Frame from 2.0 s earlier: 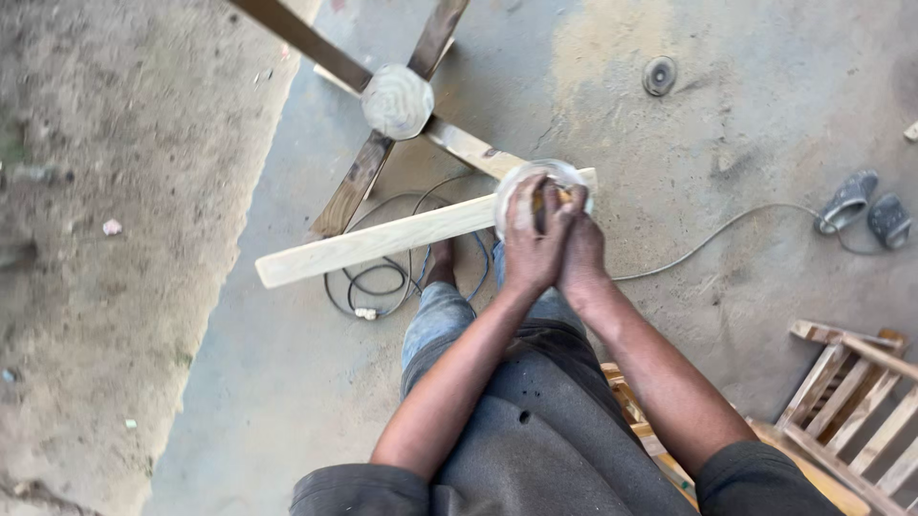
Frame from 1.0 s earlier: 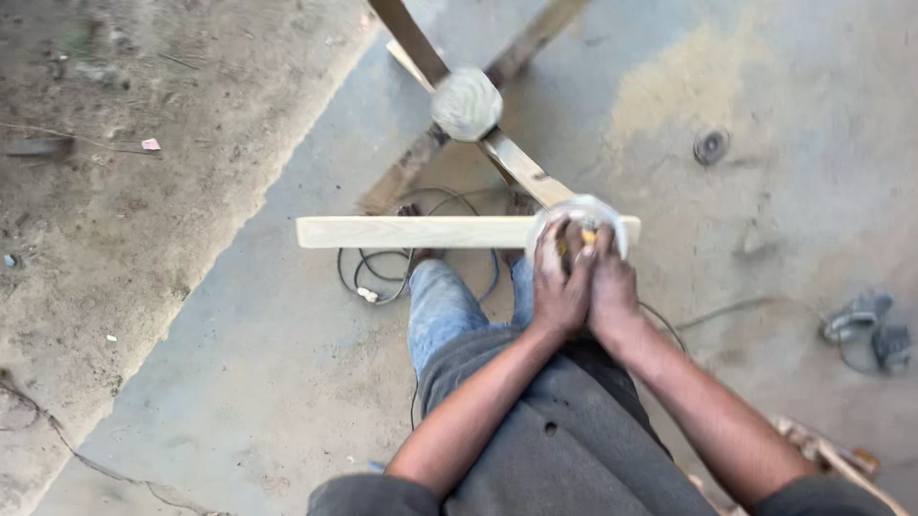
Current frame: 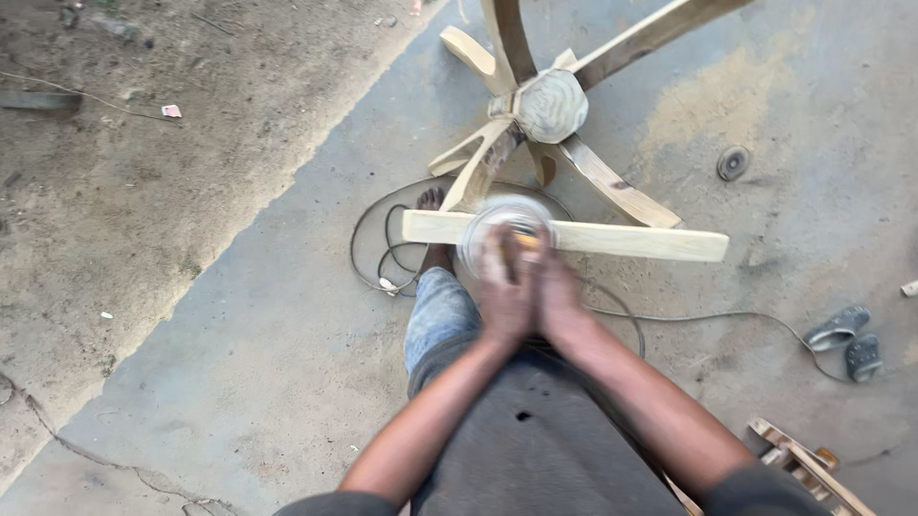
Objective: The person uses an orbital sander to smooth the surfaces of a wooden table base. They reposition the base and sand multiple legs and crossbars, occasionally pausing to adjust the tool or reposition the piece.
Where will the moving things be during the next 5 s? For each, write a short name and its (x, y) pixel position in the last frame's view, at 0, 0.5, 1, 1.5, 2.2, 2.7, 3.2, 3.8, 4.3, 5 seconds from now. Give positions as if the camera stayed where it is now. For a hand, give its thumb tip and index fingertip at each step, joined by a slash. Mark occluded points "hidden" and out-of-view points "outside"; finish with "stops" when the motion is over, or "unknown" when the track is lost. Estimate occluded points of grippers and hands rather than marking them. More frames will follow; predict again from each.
orbital sander with orange top: (514, 241) (500, 224) (521, 233) (545, 246) (433, 219) (565, 257) (543, 270) (620, 283) (586, 275) (595, 281)
left hand: (537, 254)/(498, 223) (510, 234)/(493, 209) (530, 236)/(509, 208) (575, 264)/(555, 225) (439, 221)/(427, 182) (566, 327)/(567, 280) (339, 269)/(346, 242) (296, 218)/(291, 197) (277, 237)/(269, 212) (249, 220)/(237, 199)
right hand: (538, 232)/(517, 247) (501, 226)/(511, 222) (512, 256)/(523, 210) (554, 269)/(565, 238) (457, 206)/(434, 193) (567, 259)/(580, 248) (535, 276)/(579, 273) (595, 275)/(655, 293) (554, 281)/(614, 289) (567, 286)/(622, 289)

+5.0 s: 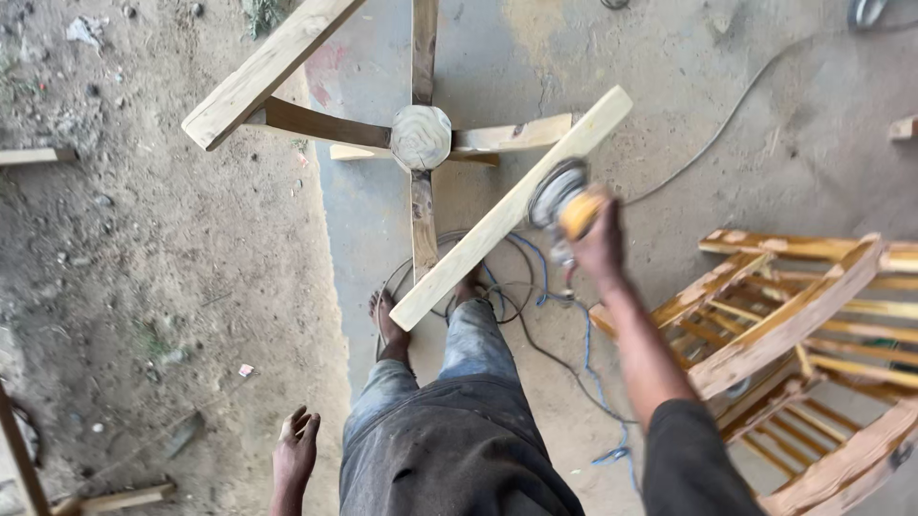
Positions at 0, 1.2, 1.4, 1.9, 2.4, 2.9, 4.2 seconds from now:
orbital sander with orange top: (568, 205) (511, 203) (612, 98) (500, 209) (513, 202) (463, 253) hidden
left hand: (318, 404)/(303, 396) (350, 399)/(340, 395) (380, 425)/(370, 424) (387, 413)/(380, 412) (349, 428)/(343, 427) (375, 417)/(368, 418) (336, 313)/(319, 309)
right hand: (555, 228)/(592, 190) (520, 212)/(492, 164) (611, 110)/(605, 51) (507, 221)/(479, 171) (518, 220)/(488, 162) (480, 259)/(457, 214) (578, 376)/(634, 345)

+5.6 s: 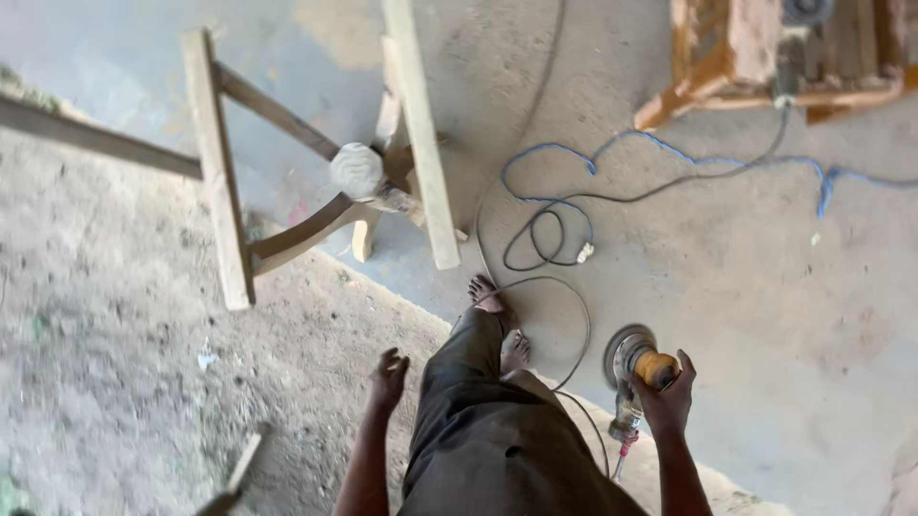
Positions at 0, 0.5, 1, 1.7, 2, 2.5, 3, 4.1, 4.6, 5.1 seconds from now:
orbital sander with orange top: (640, 364) (625, 448) (476, 393) (417, 299) (421, 300) (414, 300) (424, 306) (447, 294) (433, 288) (406, 290)
left hand: (413, 347)/(399, 338) (398, 303)/(399, 287) (459, 202)/(466, 195) (440, 200)/(449, 194) (439, 202)/(450, 196) (438, 205)/(451, 199) (448, 212)/(463, 205) (448, 195)/(466, 180) (451, 169)/(464, 156) (439, 162)/(449, 148)
right hand: (623, 369)/(681, 342) (620, 447)/(667, 440) (495, 389)/(518, 363) (446, 308)/(460, 286) (453, 310)/(466, 289) (440, 300)/(447, 274) (447, 319)/(452, 293) (433, 286)/(478, 297) (405, 277)/(458, 282) (428, 309)/(433, 283)

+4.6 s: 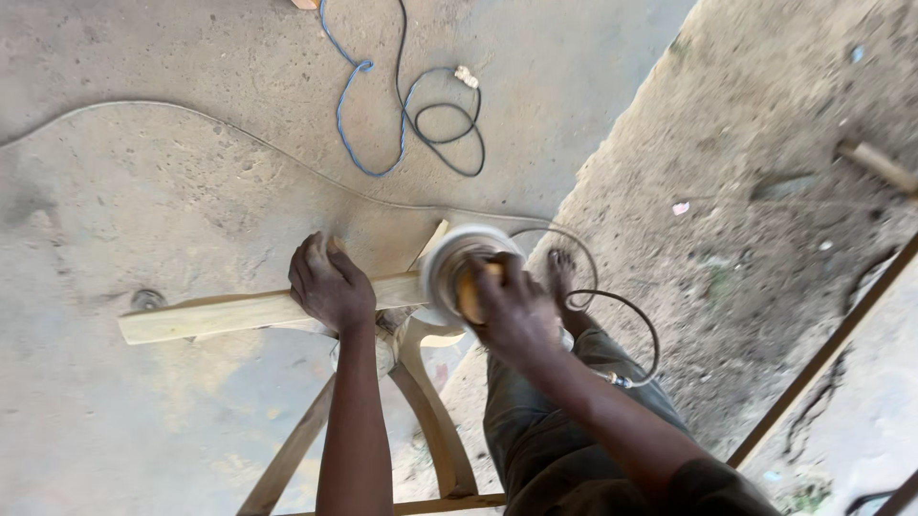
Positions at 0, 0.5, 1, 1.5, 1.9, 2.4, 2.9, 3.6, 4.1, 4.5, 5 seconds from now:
orbital sander with orange top: (476, 281) (481, 304) (486, 304) (511, 309) (524, 286) (437, 296) (466, 299) (497, 309) (495, 316) (511, 316) (503, 284)
left hand: (332, 251)/(316, 234) (323, 267)/(306, 252) (321, 275)/(303, 262) (331, 270)/(319, 251) (342, 262)/(321, 237) (308, 263)/(284, 246) (298, 274)/(272, 255) (310, 281)/(284, 261) (312, 282)/(287, 263) (319, 279)/(294, 257) (329, 272)/(305, 246)
right hand: (463, 313)/(470, 251) (504, 280)/(475, 270) (506, 272)/(455, 270) (533, 304)/(511, 283) (525, 300)/(547, 243) (427, 324)/(403, 282) (448, 326)/(451, 281) (514, 295)/(473, 276) (514, 291)/(464, 285) (539, 306)/(503, 282) (504, 307)/(522, 240)

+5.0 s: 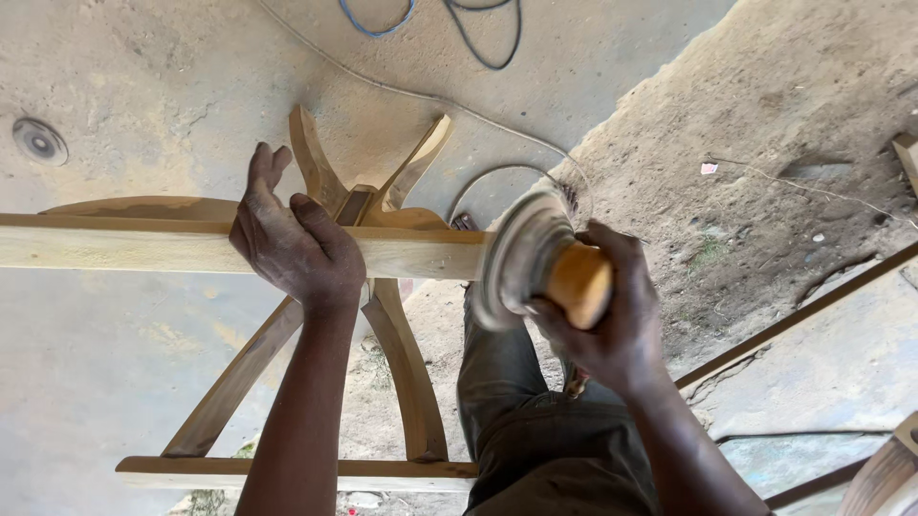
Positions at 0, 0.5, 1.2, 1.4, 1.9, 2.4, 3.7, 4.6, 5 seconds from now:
orbital sander with orange top: (545, 272) (402, 263) (517, 268) (496, 277) (496, 292) (551, 282) (495, 289) (813, 259) (730, 222)
left hand: (297, 196)/(261, 148) (214, 200)/(206, 149) (254, 177)/(220, 154) (246, 184)/(211, 159) (231, 194)/(201, 173) (253, 187)/(225, 160) (224, 189)/(186, 143) (535, 271)/(541, 234) (454, 259)/(478, 219)
right hand: (534, 297)/(594, 224) (370, 282)/(350, 236) (545, 279)/(520, 220) (543, 273)/(483, 233) (535, 275)/(470, 236) (578, 290)/(544, 215) (476, 314)/(474, 263) (819, 286)/(858, 243) (711, 244)/(811, 225)

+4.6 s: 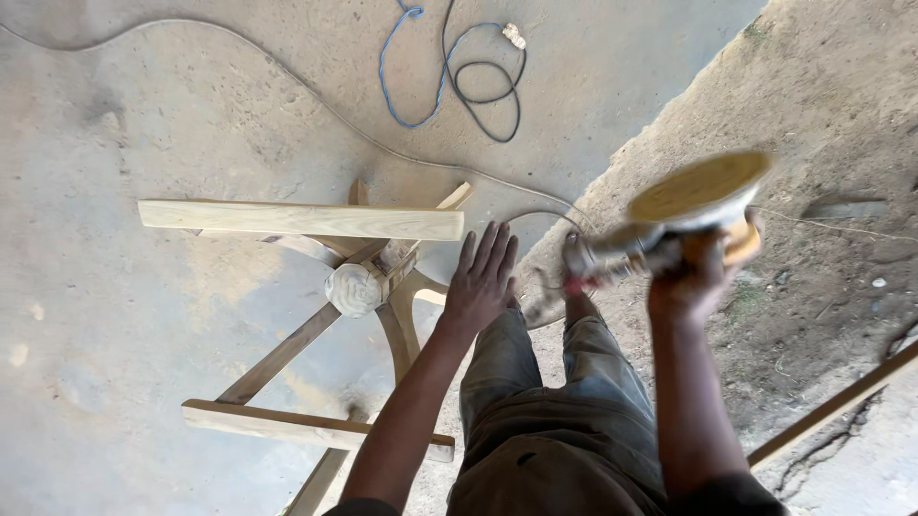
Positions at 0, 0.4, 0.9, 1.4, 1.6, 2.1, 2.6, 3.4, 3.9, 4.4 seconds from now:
orbital sander with orange top: (700, 215) (613, 185) (759, 257) (640, 218) (554, 246) (507, 244) (487, 238) (504, 278) (510, 253) (464, 247)
left hand: (509, 267)/(506, 231) (442, 256)/(457, 222) (471, 266)/(435, 243) (416, 284)/(409, 265) (400, 299)/(393, 283) (372, 171)/(353, 158) (369, 188)/(357, 176) (372, 191)/(362, 177) stops
right hand: (705, 233)/(737, 200) (607, 205)/(674, 180) (758, 260)/(796, 269) (657, 219)/(674, 190) (563, 244)/(575, 208) (537, 209)/(510, 202) (503, 206)/(477, 199) (518, 244)/(494, 230) (521, 254)/(528, 226) (457, 274)/(483, 223)

